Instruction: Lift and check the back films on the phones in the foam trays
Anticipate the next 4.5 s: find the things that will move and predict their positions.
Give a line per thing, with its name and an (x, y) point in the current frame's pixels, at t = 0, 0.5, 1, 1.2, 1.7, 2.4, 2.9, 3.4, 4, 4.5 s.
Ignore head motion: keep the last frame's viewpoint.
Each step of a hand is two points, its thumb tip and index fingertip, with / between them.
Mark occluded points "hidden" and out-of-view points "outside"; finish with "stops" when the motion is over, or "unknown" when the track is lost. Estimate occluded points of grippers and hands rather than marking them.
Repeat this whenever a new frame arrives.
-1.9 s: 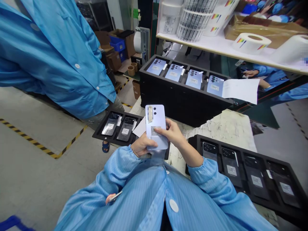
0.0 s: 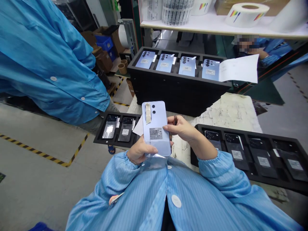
light blue phone: (156, 128) (155, 128) (155, 127) (150, 128) (102, 133) (107, 134) (107, 114) (90, 104) (75, 95) (75, 87)
white paper sheet: (139, 128) (139, 128) (139, 128) (139, 128) (139, 128) (139, 128) (139, 128) (139, 128) (151, 130) (114, 90)
thin metal pry tool: (175, 121) (175, 121) hidden hidden hidden (127, 85) (130, 95) hidden hidden (141, 79)
left hand: (160, 153)/(167, 135) (160, 152)/(167, 134) (158, 149)/(163, 131) (161, 149)/(164, 131) (75, 143)/(113, 129) (78, 140)/(114, 129) (69, 128)/(105, 116) unknown
right hand: (162, 128)/(164, 129) (162, 129)/(162, 129) (156, 137)/(154, 123) (149, 138)/(152, 122) (138, 138)/(133, 124) (113, 95)/(119, 98) (112, 98)/(123, 101) (160, 113)/(162, 114) (161, 124)/(161, 123) (130, 83)/(134, 85)

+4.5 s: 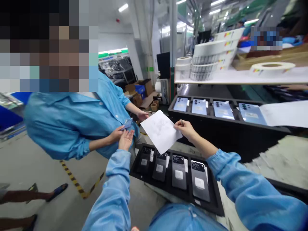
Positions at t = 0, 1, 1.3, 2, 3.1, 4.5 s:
light blue phone: (127, 124) (133, 110) hidden hidden hidden hidden
white paper sheet: (161, 131) (140, 100) hidden hidden hidden hidden
left hand: (126, 132)/(129, 130) (98, 177)/(95, 172) (168, 155)/(170, 149) outside/(258, 213) outside/(259, 213) outside/(265, 219)
right hand: (173, 126)/(175, 126) (206, 167)/(201, 167) outside/(252, 226) outside unknown

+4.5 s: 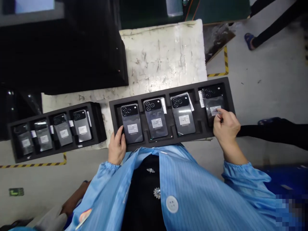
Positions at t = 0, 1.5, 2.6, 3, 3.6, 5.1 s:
thin metal pry tool: hidden hidden (136, 193) (129, 172) (130, 91) (138, 95)
dark phone with back film: (132, 123) (133, 122) (123, 128) (126, 136) (132, 149) (136, 154)
left hand: (123, 135)/(121, 126) (138, 130)/(123, 126) (102, 129)/(138, 131) unknown
right hand: (219, 116)/(216, 110) (216, 115)/(218, 110) (122, 172)/(122, 164) (113, 154)/(120, 154) (111, 102)/(127, 107) (119, 106)/(133, 111)

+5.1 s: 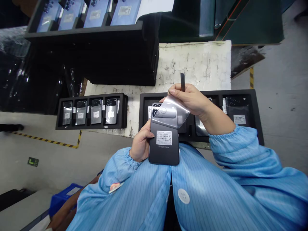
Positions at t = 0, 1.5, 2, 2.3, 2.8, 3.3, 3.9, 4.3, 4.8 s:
thin metal pry tool: (183, 83) (177, 140) (194, 100) (189, 94) (183, 85) (182, 85) (186, 91) (189, 122) (195, 117)
dark phone with back film: (164, 134) (153, 116) (153, 112) stops
dark phone with back film: (183, 123) (183, 123) (183, 123) (183, 123) (183, 123) (183, 123) (183, 123) (183, 123) (181, 115)
left hand: (154, 135)/(162, 115) (149, 124)/(151, 111) (151, 125)/(155, 116) (152, 125)/(158, 117) (156, 128)/(161, 121) (180, 140)/(176, 129) (176, 125)/(173, 114) (173, 116)/(171, 117) (174, 103)/(172, 105)
right hand: (167, 89)/(172, 97) (174, 130)/(170, 129) (182, 103)/(180, 106) (182, 91)/(180, 94) (181, 89)/(179, 91) (181, 90)/(179, 91) (188, 90)/(189, 91) (186, 121)/(187, 123) (180, 117)/(185, 116)

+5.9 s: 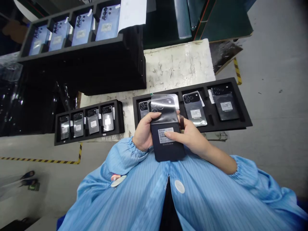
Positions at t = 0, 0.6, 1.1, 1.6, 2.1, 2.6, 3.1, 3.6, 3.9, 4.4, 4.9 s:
thin metal pry tool: (181, 122) (179, 119) (177, 118) (186, 116) (189, 110) (205, 107) (219, 104) (181, 149) (178, 154) (197, 67) (200, 68)
dark phone with back film: (167, 129) (166, 128) (164, 127) (165, 127) (172, 121) (175, 114) (176, 110) stops
dark phone with back film: (194, 109) (194, 109) (194, 109) (194, 109) (194, 109) (194, 109) (203, 105) (176, 100) (174, 104) (182, 121) (184, 122)
left hand: (160, 114)/(176, 112) (160, 113)/(172, 111) (158, 114)/(169, 111) (156, 113)/(174, 111) (166, 123)/(171, 110) unknown
right hand: (165, 133)/(166, 124) (162, 135)/(162, 121) (160, 135)/(161, 122) (175, 127)/(173, 128) (189, 99)/(175, 114) (195, 114)/(205, 112) (201, 105)/(207, 110) (172, 135)/(172, 124) (170, 132)/(169, 130) (184, 76)/(185, 82) (183, 78)/(186, 84)

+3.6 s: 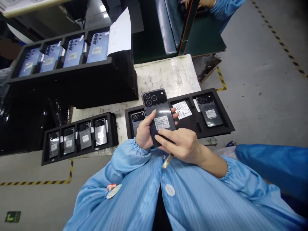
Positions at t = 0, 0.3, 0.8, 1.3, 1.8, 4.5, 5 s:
thin metal pry tool: (167, 161) (165, 166) (175, 86) (179, 86) (180, 86) hidden (182, 79)
dark phone with back film: (159, 116) (159, 118) (166, 134) (169, 135) (169, 135) (187, 120) (187, 120)
dark phone with back film: (209, 110) (209, 110) (209, 110) (209, 110) (209, 110) hidden (160, 132)
left hand: (154, 110)/(173, 110) (144, 109)/(171, 111) (152, 118)/(180, 127) (173, 139)/(181, 129) (173, 147)/(183, 130) unknown
right hand: (159, 148)/(159, 137) (157, 145)/(156, 143) (166, 93)/(168, 98) stops

